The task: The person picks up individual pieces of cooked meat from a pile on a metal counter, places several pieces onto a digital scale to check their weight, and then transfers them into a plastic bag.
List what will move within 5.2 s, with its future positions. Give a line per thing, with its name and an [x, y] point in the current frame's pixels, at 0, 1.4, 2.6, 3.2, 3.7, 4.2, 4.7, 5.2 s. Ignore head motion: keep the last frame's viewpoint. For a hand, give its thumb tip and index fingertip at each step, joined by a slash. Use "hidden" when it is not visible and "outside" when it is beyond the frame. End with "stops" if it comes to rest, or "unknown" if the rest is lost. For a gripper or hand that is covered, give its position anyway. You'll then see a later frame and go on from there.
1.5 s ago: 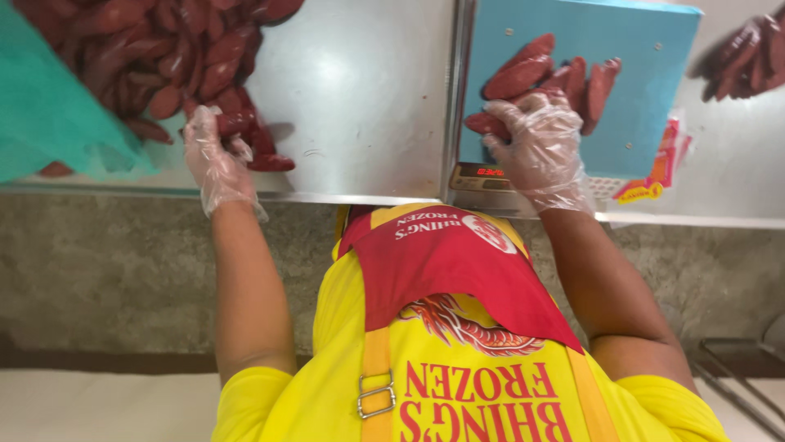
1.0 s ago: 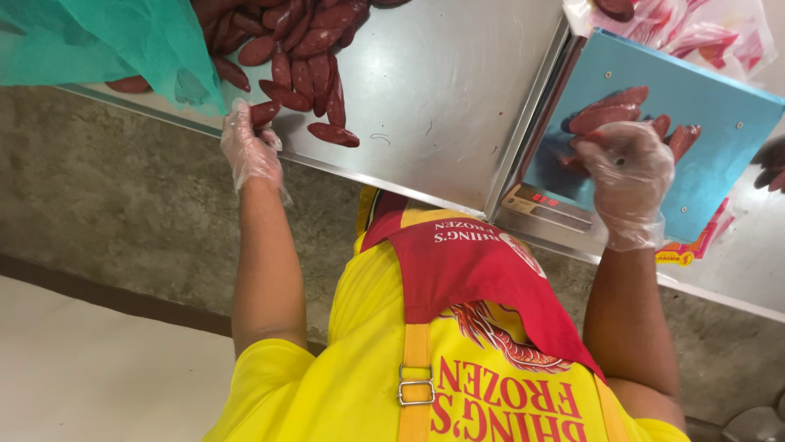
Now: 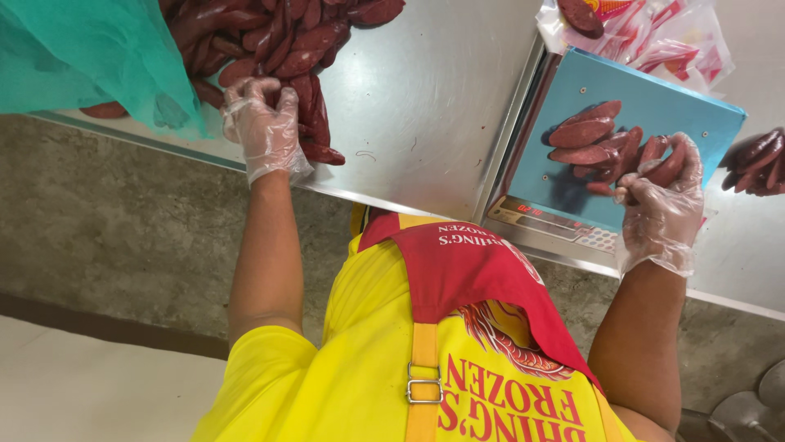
long red sausage slice: [666, 168] [710, 156] [719, 208] [631, 183] [624, 158] stops
oval red sausage slice: [321, 153] [321, 153] [321, 153] [321, 153] [321, 153] [339, 160] [400, 152] [384, 134]
red sausage slice: hidden hidden [634, 114] [586, 134] stops
right hand: [631, 181]/[674, 139] [703, 143]/[722, 137] [771, 201]/[779, 189] [723, 193]/[721, 147] [749, 210]/[764, 173] [701, 204]/[725, 187] [690, 185]/[706, 174] [680, 173]/[697, 164]

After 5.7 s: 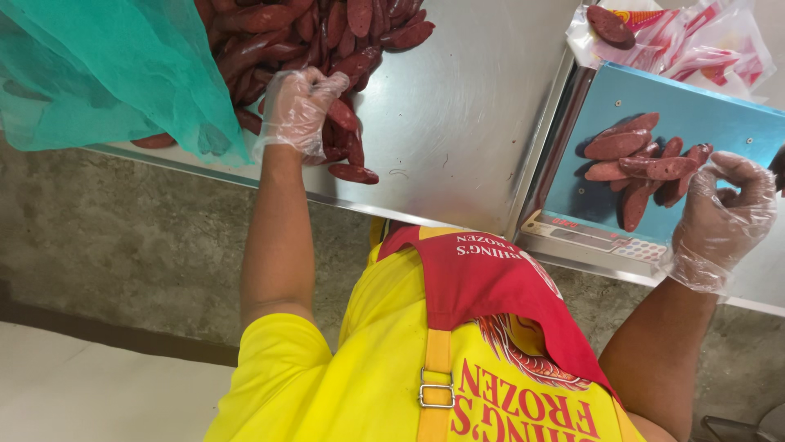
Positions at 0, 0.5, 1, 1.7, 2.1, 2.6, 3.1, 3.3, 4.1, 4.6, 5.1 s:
dark red sausage slice: hidden hidden hidden hidden hidden [316, 35] [436, 108] [435, 119] [438, 151] hidden hidden
left hand: [345, 76]/[328, 94] [326, 72]/[314, 74] [252, 63]/[254, 34] [268, 42]/[245, 18] [312, 46]/[302, 36] [307, 42]/[314, 35] [418, 103]/[431, 94] [442, 120]/[435, 93] [416, 162]/[414, 140] [326, 122]/[318, 100] [364, 100]/[359, 90]
right hand: [702, 180]/[721, 167] [708, 195]/[727, 182] [691, 191]/[705, 178] [686, 169]/[703, 160] [676, 174]/[687, 170] [671, 176]/[685, 167] [429, 139]/[436, 97] [429, 141]/[436, 120] [431, 176]/[422, 160] [361, 138]/[333, 118] [399, 110]/[380, 103]

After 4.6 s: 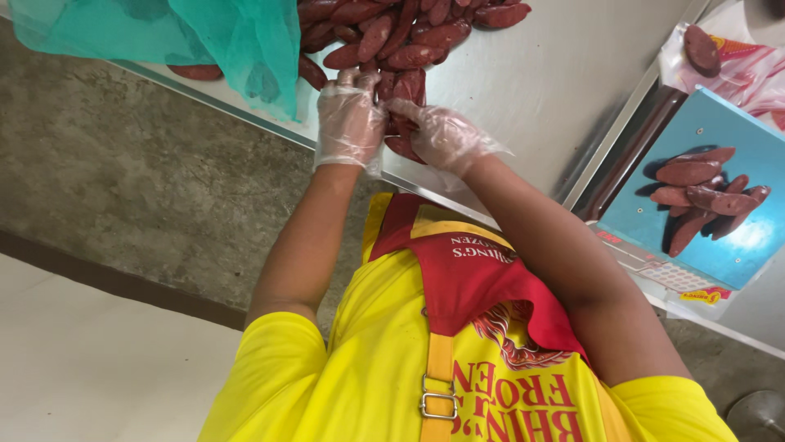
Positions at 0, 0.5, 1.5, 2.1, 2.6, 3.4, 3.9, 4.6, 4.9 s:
long red sausage slice: [721, 201] [721, 201] [721, 201] [721, 201] [738, 223] [762, 299] hidden hidden hidden
red sausage slice: hidden hidden hidden [482, 96] [673, 199] [719, 224] [719, 224] hidden hidden
bunch of red sausage slices: [703, 198] [703, 198] [703, 198] [703, 198] [703, 198] [703, 198] [703, 198] [702, 218] [709, 200]
left hand: [378, 106]/[373, 79] [420, 88]/[415, 75] [412, 66]/[408, 50] [446, 95]/[446, 95] [644, 183]/[634, 180] [649, 271]/[675, 243] [513, 136]/[503, 93] [673, 230]/[733, 185] [693, 203]/[723, 183]
right hand: [414, 134]/[390, 105] [461, 112]/[442, 100] [588, 247]/[603, 232] [717, 271]/[743, 267] [726, 232]/[732, 214] [740, 295]/[751, 270] [740, 273]/[777, 255] [661, 236]/[754, 222] [677, 210]/[753, 197]

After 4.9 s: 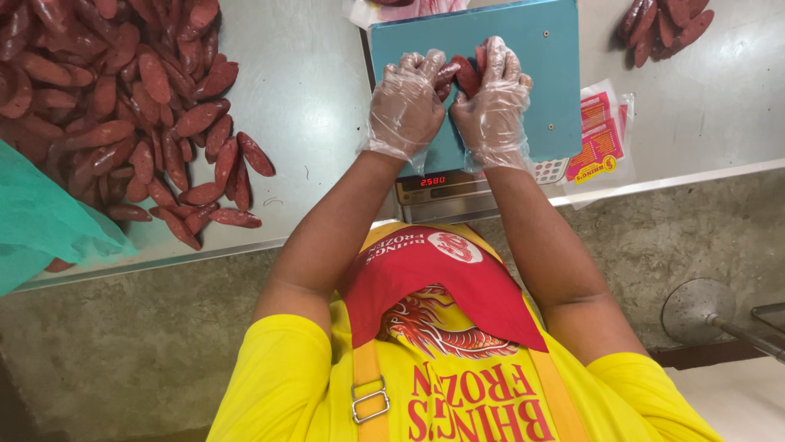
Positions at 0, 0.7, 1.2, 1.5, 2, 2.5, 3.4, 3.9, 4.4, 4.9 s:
bunch of red sausage slices: [461, 76] [491, 59] [530, 53] [587, 13] outside outside outside hidden hidden hidden
handful of red sausage slices: hidden hidden hidden hidden hidden hidden hidden [296, 132] [271, 170] [283, 177]
few red sausage slices: hidden hidden hidden hidden hidden hidden [209, 210] [227, 199] [239, 202] [254, 188]
left hand: [439, 93]/[438, 61] [454, 85]/[452, 53] [548, 49]/outside outside [406, 32]/[402, 35] [348, 202]/[345, 207] [225, 220]/[197, 212] [237, 212]/[220, 196] [240, 216]/[224, 193] [268, 203]/[253, 179]
right hand: [466, 98]/[497, 41] [505, 43]/[519, 19] [545, 52]/[531, 18] outside outside outside [330, 49]/[310, 32] [309, 130]/[297, 125] [281, 187]/[258, 164] [289, 187]/[276, 171]

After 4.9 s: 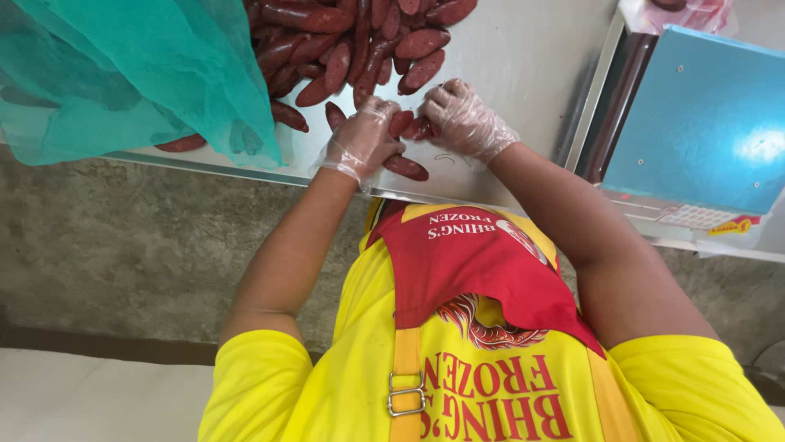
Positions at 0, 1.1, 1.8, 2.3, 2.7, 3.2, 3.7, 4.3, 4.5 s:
oval red sausage slice: [406, 167] [406, 167] [406, 167] [406, 167] [406, 167] [419, 144] hidden hidden hidden
handful of red sausage slices: [423, 125] [670, 183] [733, 144] stops
few red sausage slices: hidden hidden hidden hidden [472, 5] [415, 141] [528, 125] [717, 114] [717, 114]
handful of red sausage slices: hidden hidden hidden [456, 56] [459, 89] [308, 109] [404, 95] [695, 98] [704, 91]
left hand: [404, 149]/[397, 114] [380, 126]/[386, 107] [689, 107]/[712, 71] [482, 69]/[476, 50] [459, 85]/[450, 80] [330, 119]/[311, 104] [443, 103]/[430, 94] [737, 131]/[731, 114] [751, 123]/[748, 103]
right hand: [423, 139]/[422, 115] [668, 185]/[665, 153] [769, 166]/outside [619, 137]/[629, 104] [485, 35]/outside [419, 144]/[419, 134] [525, 136]/[528, 126] outside [770, 231]/[783, 220]

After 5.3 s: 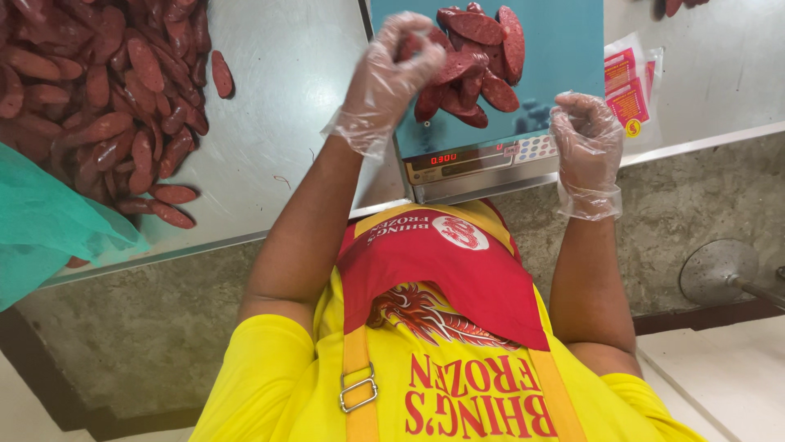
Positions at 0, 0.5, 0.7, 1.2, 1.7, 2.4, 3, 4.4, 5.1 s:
handful of red sausage slices: [439, 64] [451, 75] stops
oval red sausage slice: [413, 52] [381, 55] [374, 64] [319, 109] [335, 120] [336, 126] [334, 140] [163, 227] [163, 227]
oval red sausage slice: hidden [517, 40] [517, 40] [517, 40] [517, 40] [517, 40] [516, 29] [386, 139] [568, 96]
red sausage slice: [172, 215] [172, 215] [172, 215] [172, 215] [172, 215] [172, 215] [172, 215] [151, 211] [382, 130]
left hand: [443, 69]/[435, 35] [389, 65]/outside [379, 73]/[363, 8] [331, 94]/[329, 85] [342, 121]/[334, 87] [342, 123]/[346, 111] [343, 141]/[345, 123] [161, 200]/[152, 203] [338, 96]/[323, 67]
right hand: [555, 116]/[564, 101] [559, 118]/[569, 100] [559, 118]/[570, 101] [546, 109]/[554, 94] [524, 91]/[530, 75] [501, 77]/[519, 35] [490, 44]/[496, 14] [354, 164]/[344, 151] [524, 118]/[546, 85]

